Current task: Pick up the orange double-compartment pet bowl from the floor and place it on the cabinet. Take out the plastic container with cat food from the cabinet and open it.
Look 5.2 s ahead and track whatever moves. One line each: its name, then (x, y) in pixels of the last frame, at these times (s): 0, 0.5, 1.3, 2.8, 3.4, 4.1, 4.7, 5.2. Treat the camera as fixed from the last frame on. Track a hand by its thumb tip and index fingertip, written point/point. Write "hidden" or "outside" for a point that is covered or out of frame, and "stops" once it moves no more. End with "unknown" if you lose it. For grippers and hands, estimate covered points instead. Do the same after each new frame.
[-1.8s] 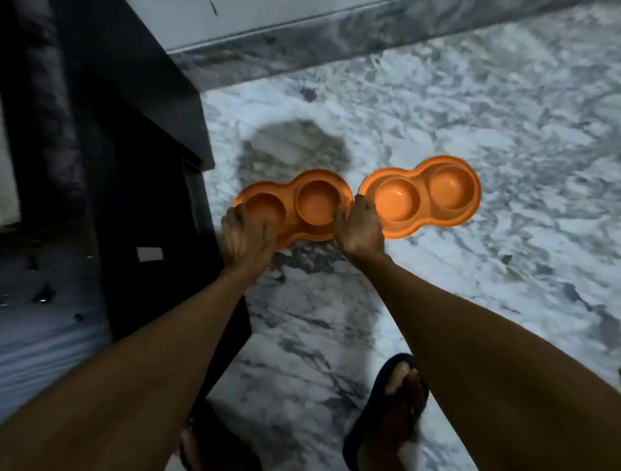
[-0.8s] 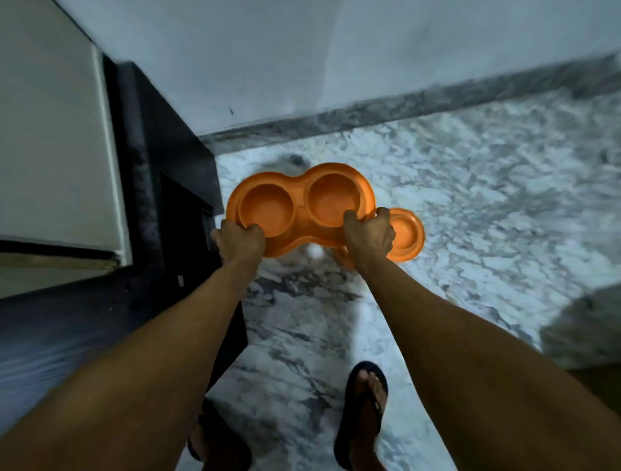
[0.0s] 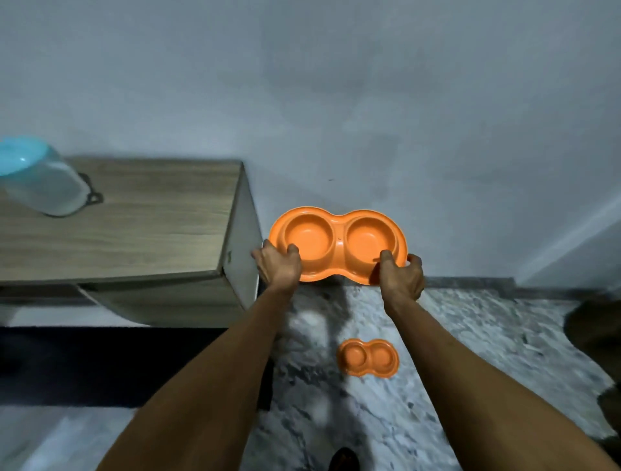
orange double pet bowl: (339, 244) (150, 246) outside outside outside stops
left hand: (289, 244)/(274, 247) (68, 258)/(62, 262) outside outside outside outside outside outside
right hand: (384, 249)/(404, 254) (196, 246)/(237, 247) outside outside outside outside outside outside

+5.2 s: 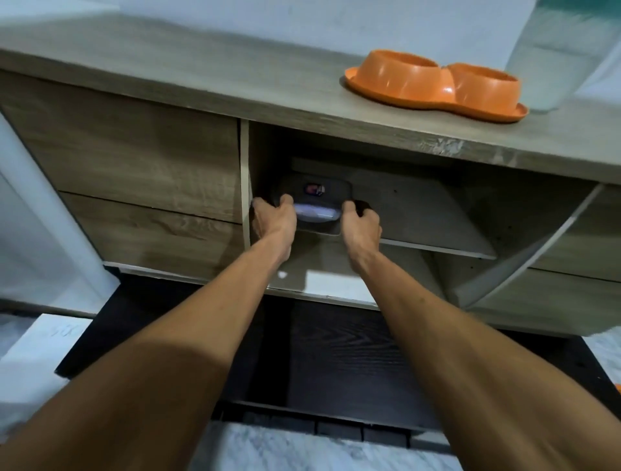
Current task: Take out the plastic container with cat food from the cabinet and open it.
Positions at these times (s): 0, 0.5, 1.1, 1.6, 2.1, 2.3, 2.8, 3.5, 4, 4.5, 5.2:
clear plastic food container: (314, 209) (326, 249) outside outside outside outside (281, 22) (276, 20) (279, 33) (276, 44) (272, 1)
clip-lock container lid with sticker: (314, 191) (321, 224) outside outside outside outside (284, 29) (281, 33) (284, 43) (283, 54) (280, 23)
left hand: (284, 194)/(267, 201) (277, 240)/(282, 261) outside/(331, 19) outside (235, 7)/(245, 18) outside/(243, 15) outside/(227, 29) outside/(212, 15) (287, 28)/(269, 65) (282, 45)/(256, 83) (246, 3)/(255, 32)
right hand: (349, 204)/(346, 212) (381, 233)/(370, 227) outside outside (320, 5)/(321, 18) outside/(332, 20) (348, 6)/(334, 39) (339, 7)/(345, 31) outside/(294, 31) (277, 1)/(288, 39) (324, 19)/(330, 30)

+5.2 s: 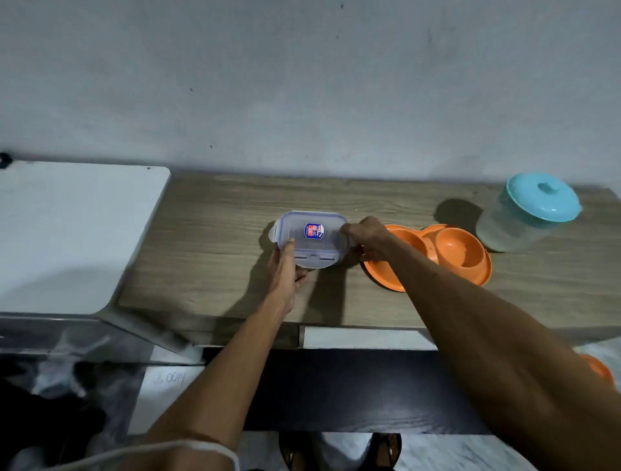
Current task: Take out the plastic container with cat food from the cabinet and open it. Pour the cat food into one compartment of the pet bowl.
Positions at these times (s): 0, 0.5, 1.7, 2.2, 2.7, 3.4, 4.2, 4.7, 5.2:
clear plastic food container: (312, 249) (312, 248) (314, 236) (311, 236) (361, 209) (471, 219) (458, 219) stops
clip-lock container lid with sticker: (313, 233) (310, 218) (318, 196) stops
left hand: (293, 241)/(297, 245) (275, 246)/(283, 250) (286, 239)/(291, 239) (279, 238)/(287, 244) (319, 219)/(318, 235) (394, 277)/(374, 254) stops
right hand: (345, 233)/(349, 243) (339, 211)/(346, 209) (349, 200)/(352, 199) (338, 230)/(340, 237) (391, 202)/(398, 206) (485, 205)/(502, 216) (454, 219)/(482, 215) stops

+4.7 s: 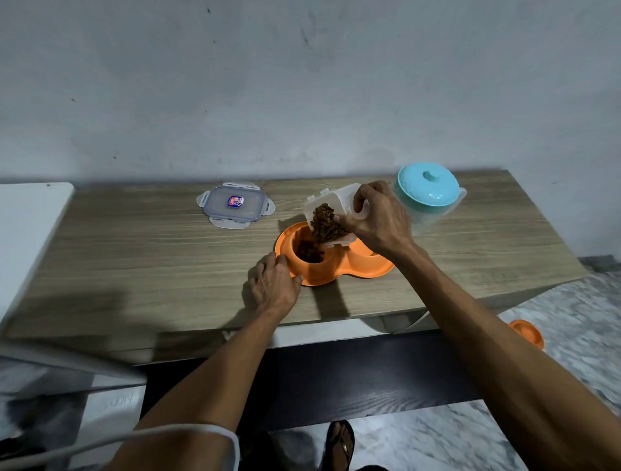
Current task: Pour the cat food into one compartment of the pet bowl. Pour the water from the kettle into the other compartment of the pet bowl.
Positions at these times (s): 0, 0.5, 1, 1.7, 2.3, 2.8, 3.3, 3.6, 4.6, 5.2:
clear plastic food container: (337, 216) (338, 215) (342, 210) (322, 191) (309, 197) (302, 199) stops
left hand: (303, 276)/(286, 259) (302, 276)/(286, 260) (302, 278)/(286, 260) (304, 277)/(285, 255) (302, 274)/(282, 251) (303, 271)/(274, 248) (358, 256)/(332, 228) (373, 262)/(339, 231) stops
right hand: (334, 217)/(358, 209) (338, 217)/(361, 209) (354, 201)/(373, 201) (353, 180)/(353, 183) (337, 186)/(338, 189) (349, 165)/(351, 174) (458, 151)/(451, 160) (467, 176)/(452, 186) (447, 168)/(457, 177) (444, 168)/(452, 180)

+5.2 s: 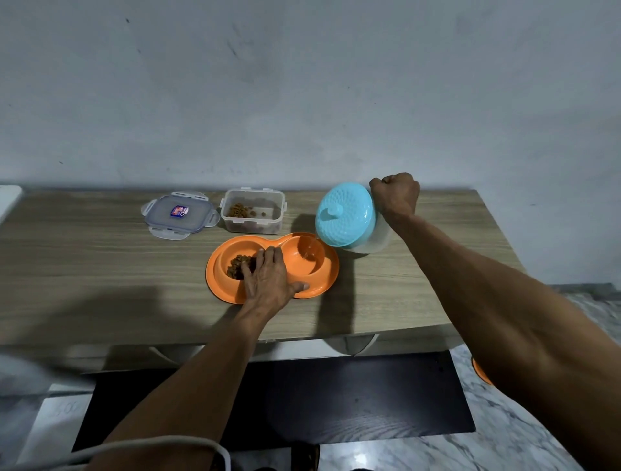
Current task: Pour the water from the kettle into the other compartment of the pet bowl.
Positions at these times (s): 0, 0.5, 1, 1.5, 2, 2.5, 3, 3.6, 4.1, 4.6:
water pitcher with blue lid: (353, 218) (356, 220) (356, 221) (357, 219) (357, 216) (358, 217) (356, 218) (356, 226) (360, 211) (365, 213)
right hand: (380, 186)/(384, 199) (382, 189)/(388, 202) (382, 189)/(386, 203) (383, 185)/(389, 200) (383, 182)/(389, 196) (384, 183)/(391, 196) (381, 184)/(385, 198) (388, 199)/(395, 207) (390, 199)/(396, 202) (405, 195)/(402, 205)

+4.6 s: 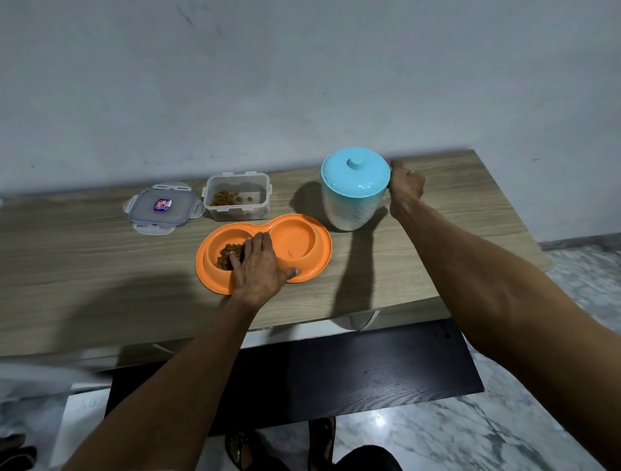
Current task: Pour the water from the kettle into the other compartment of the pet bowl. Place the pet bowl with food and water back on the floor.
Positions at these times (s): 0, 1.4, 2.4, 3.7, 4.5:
orange double pet bowl: (264, 253) (309, 285) outside (512, 291) (452, 311)
water pitcher with blue lid: (354, 187) (330, 188) (330, 188) hidden hidden
left hand: (300, 267)/(265, 230) (260, 277)/(247, 278) outside/(590, 354) (482, 291)/(475, 296) (432, 311)/(426, 313)
right hand: (394, 164)/(391, 176) (362, 289)/(378, 302) outside (540, 290)/(543, 296) (470, 311)/(473, 317)

